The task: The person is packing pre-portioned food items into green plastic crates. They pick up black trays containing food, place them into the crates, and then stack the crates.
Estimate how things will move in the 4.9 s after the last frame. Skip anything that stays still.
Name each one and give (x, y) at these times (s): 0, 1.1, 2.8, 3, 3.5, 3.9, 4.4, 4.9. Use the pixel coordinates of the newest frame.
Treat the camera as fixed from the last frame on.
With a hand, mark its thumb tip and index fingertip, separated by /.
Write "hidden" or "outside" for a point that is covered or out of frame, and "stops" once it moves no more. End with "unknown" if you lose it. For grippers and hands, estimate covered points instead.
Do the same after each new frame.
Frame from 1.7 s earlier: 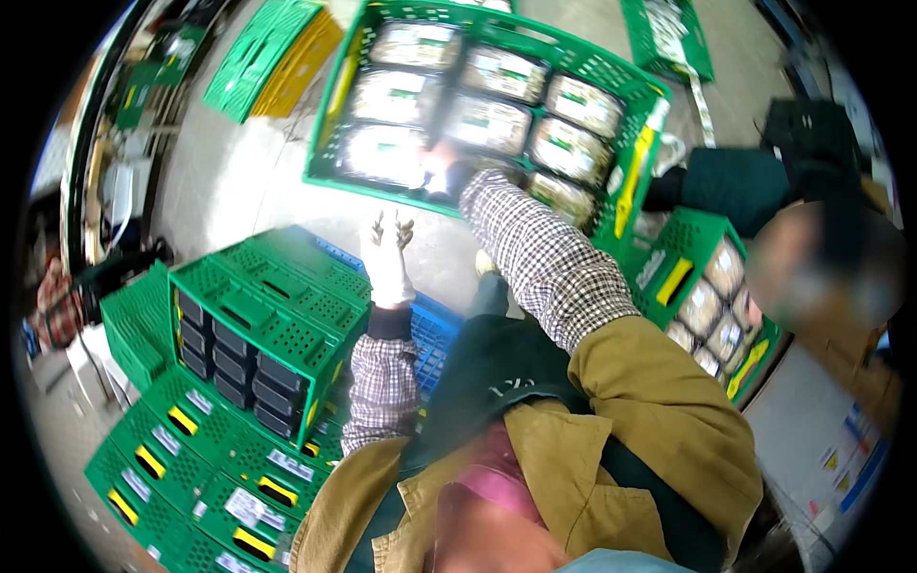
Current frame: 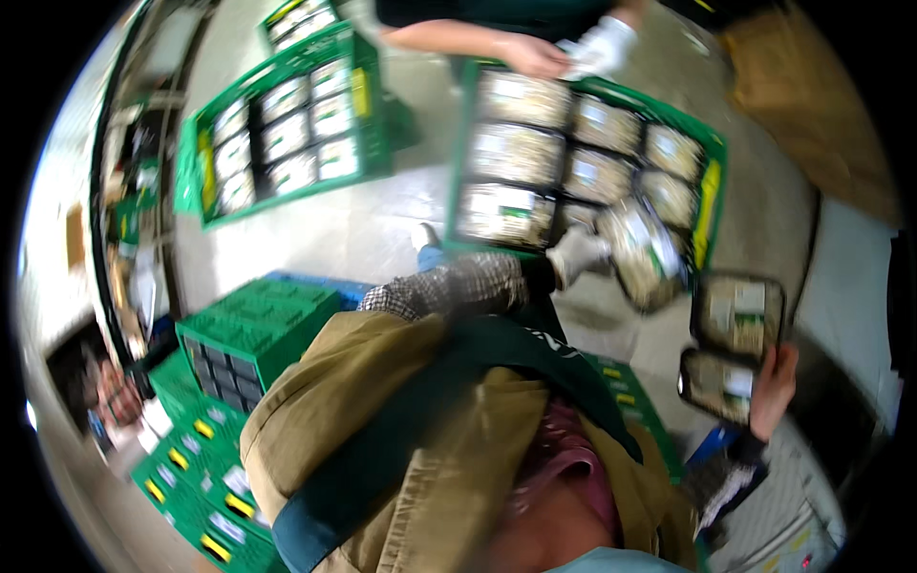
black tray of sprouts: (738, 315) (269, 92) stops
black tray of sprouts: (719, 387) (271, 132) stops
black tray of sprouts: (640, 254) (277, 189) (274, 174) stops
black tray of sprouts: hidden hidden (630, 206) (631, 212) (327, 61) (318, 70) stops
black tray of sprouts: hidden hidden (617, 289) (622, 308) (338, 106) (320, 111) stops
black tray of sprouts: hidden hidden (530, 96) (542, 114) (281, 220) (305, 167) (334, 150) (325, 156)
left hand: (606, 245)/(603, 242) (247, 214)/(253, 213) (507, 129)/(504, 123) (496, 125)/(501, 125) (261, 246)/(264, 239) (283, 190)/(288, 187) (311, 180)/(321, 173) (317, 197)/(327, 197)
right hand: (772, 346)/(776, 344) (305, 104)/(310, 117) (674, 242)/(685, 240) (697, 245)/(704, 248) (351, 48)/(367, 46) (315, 115)/(326, 106) (345, 157)/(339, 145) (580, 268)/(582, 262)

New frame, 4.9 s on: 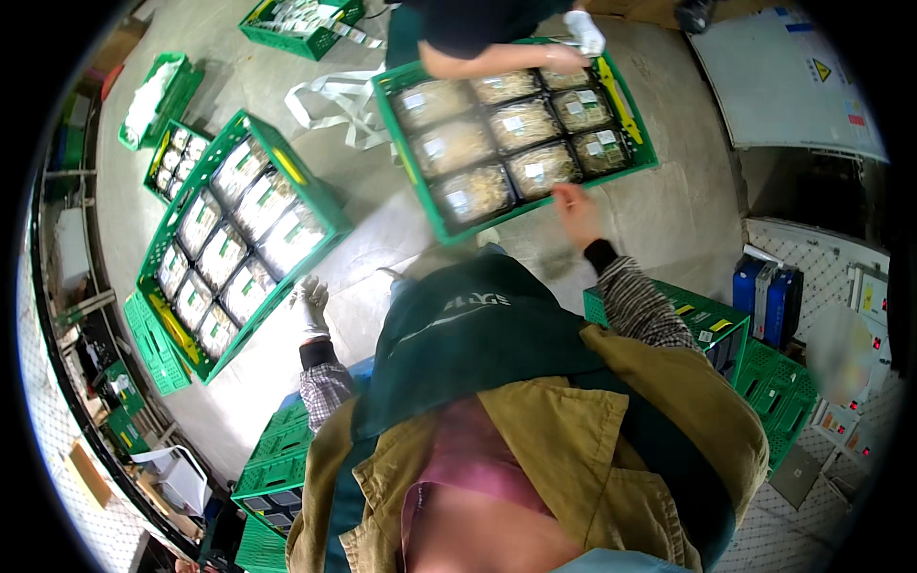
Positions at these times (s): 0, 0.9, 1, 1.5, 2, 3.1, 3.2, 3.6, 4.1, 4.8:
black tray of sprouts: (582, 109) (569, 110) (573, 109) (704, 103) (723, 160) (164, 271) stops
black tray of sprouts: (600, 149) (579, 157) (585, 155) (704, 154) (748, 211) (185, 306) stops
black tray of sprouts: (566, 74) (566, 74) (566, 74) (566, 74) (612, 124) (250, 396) (240, 386) (189, 351) (208, 341) (208, 341)
black tray of sprouts: (523, 125) (523, 125) (523, 125) (523, 125) (523, 125) hidden hidden hidden hidden (505, 133)
black tray of sprouts: (542, 169) (542, 169) (542, 169) (542, 169) (542, 169) hidden hidden hidden hidden (521, 181)
left hand: (302, 280)/(309, 276) (451, 275)/(445, 272) (466, 261)/(459, 258) (579, 109)/(573, 110) (595, 133)/(598, 134) (269, 409)/(267, 402) (249, 405)/(249, 394) (238, 357)/(240, 352) (259, 349)/(254, 343) (436, 239)/(422, 235)
right hand: (561, 194)/(559, 189) (594, 117)/(605, 119) (598, 114)/(610, 117) (730, 126)/(736, 129) (762, 173)/(765, 167) (195, 263)/(188, 269) (206, 273)/(203, 273) (205, 336)/(186, 343) (269, 335)/(264, 331) (543, 130)/(547, 133)

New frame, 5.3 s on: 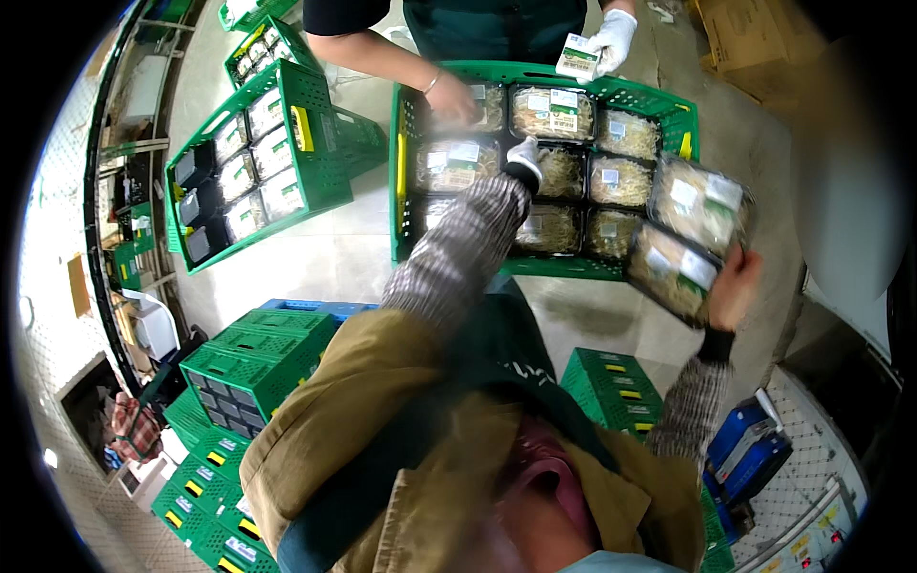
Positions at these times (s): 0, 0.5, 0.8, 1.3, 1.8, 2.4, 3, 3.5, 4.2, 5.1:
black tray of sprouts: (701, 205) (652, 324) (334, 272) (221, 133) (228, 131) stops
black tray of sprouts: (676, 272) (677, 408) (383, 333) (230, 165) stops
black tray of sprouts: (552, 112) (580, 236) (335, 263) (225, 295) (222, 215) (243, 214) stops
black tray of sprouts: (458, 163) (458, 163) (458, 163) (458, 163) (458, 163) (458, 163) (464, 166) (503, 238) (236, 114) (250, 125)
black tray of sprouts: (437, 218) (437, 218) (437, 218) (437, 218) (437, 218) (437, 218) (481, 232) (551, 326) (256, 142) (270, 151)
black tray of sprouts: (476, 106) (476, 106) (476, 106) (476, 106) (476, 106) (476, 106) (476, 106) (460, 127) (251, 269) (284, 187)
left hand: (530, 135)/(533, 135) (550, 238)/(551, 239) (316, 284)/(319, 284) (222, 317)/(223, 317) (219, 248)/(222, 243) (240, 241)/(231, 231) (394, 182)/(394, 171) (457, 134)/(459, 137) (250, 283)/(255, 282) (229, 303)/(234, 296)
right hand: (734, 247)/(741, 251) (737, 332)/(746, 329) (346, 217)/(345, 203) (232, 144)/(227, 146) (214, 220)/(204, 204) (363, 222)/(370, 214) (479, 185)/(493, 180) (597, 265)/(614, 256) (263, 120)/(258, 122) (275, 184)/(280, 171)

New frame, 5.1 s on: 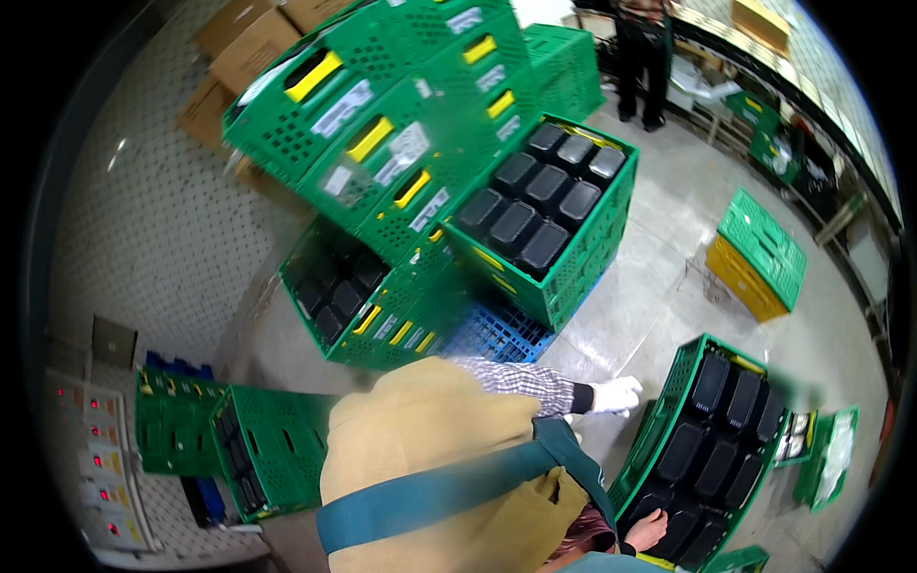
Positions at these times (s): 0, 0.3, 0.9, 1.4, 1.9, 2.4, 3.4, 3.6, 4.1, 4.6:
black tray of sprouts: (652, 509) hidden hidden hidden hidden hidden hidden hidden hidden (660, 489)
green plastic crate of trays: hidden (433, 6) (433, 6) (430, 6) outside (499, 38) (522, 147) (529, 152) (517, 135) (782, 202)
left hand: (637, 402)/(640, 393) (582, 324)/(580, 315) (418, 131)/(411, 128) outside outside outside (403, 158)/(414, 157) (427, 180)/(437, 181) (435, 168)/(417, 183) (749, 489)/(761, 494)
right hand: (659, 509)/(664, 512) (726, 404)/(732, 396) (606, 28)/(605, 17) outside outside outside (553, 37)/(565, 39) (562, 67)/(575, 69) (556, 60)/(551, 55) (629, 396)/(621, 398)

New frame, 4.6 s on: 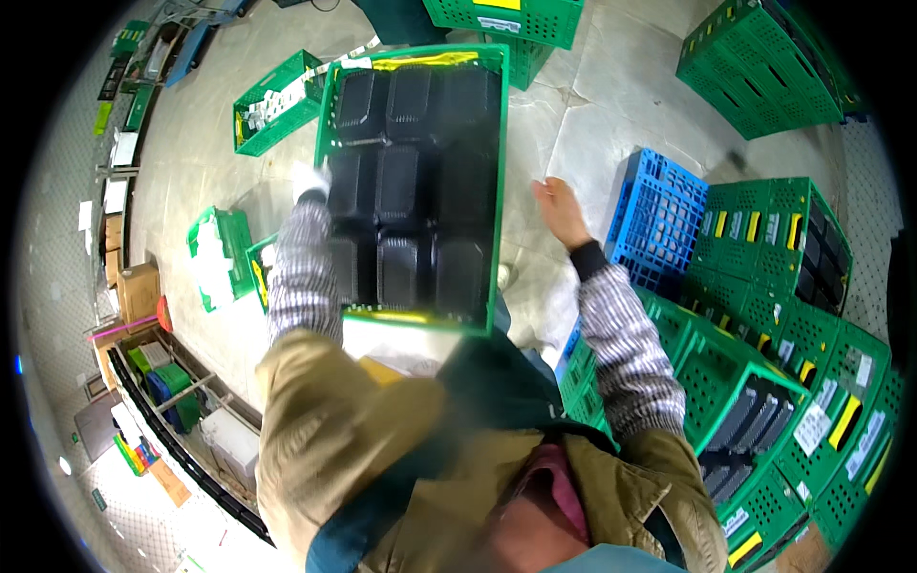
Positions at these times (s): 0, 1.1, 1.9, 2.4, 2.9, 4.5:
black tray of sprouts: (341, 269) outside (579, 563) (720, 550) outside hidden
black tray of sprouts: (403, 269) outside outside outside outside hidden
black tray of sprouts: (461, 275) outside outside outside outside hidden
black tray of sprouts: (351, 182) outside outside outside outside hidden
black tray of sprouts: (405, 182) (646, 553) outside outside outside hidden
black tray of sprouts: (467, 186) (734, 513) outside outside outside hidden
black tray of sprouts: (361, 103) (809, 439) outside outside outside hidden
black tray of sprouts: (413, 100) (853, 401) outside outside outside hidden
black tray of sprouts: (467, 100) (836, 490) outside outside outside hidden
green plastic crate of trays: (410, 186) (602, 538) outside (610, 562) outside (656, 556)
left hand: (339, 150)/(321, 152) (439, 500)/(442, 495) outside unknown
right hand: (556, 189)/(561, 187) (762, 567)/(744, 567) outside outside outside unknown

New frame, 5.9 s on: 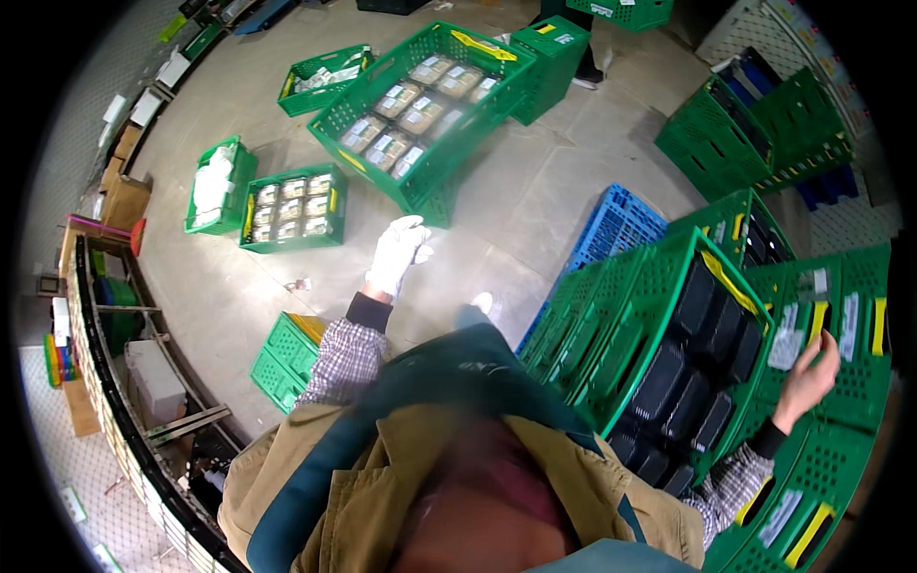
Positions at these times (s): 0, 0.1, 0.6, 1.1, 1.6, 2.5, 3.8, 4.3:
black tray of sprouts: hidden hidden hidden hidden (734, 78) (730, 102) stops
left hand: (420, 233)/(419, 223) (410, 197)/(407, 190) (449, 76)/(453, 75) (619, 38)/(618, 38) (682, 59)/(678, 54) (725, 105)/(723, 107) (714, 101)/(723, 98) (726, 91)/(721, 94)
right hand: (817, 337)/(826, 333) (777, 275)/(783, 270) (698, 147)/(697, 144) (688, 203)/(685, 203) (738, 143)/(740, 147) (750, 133)/(747, 134) (744, 136)/(744, 123) (754, 125)/(751, 127)

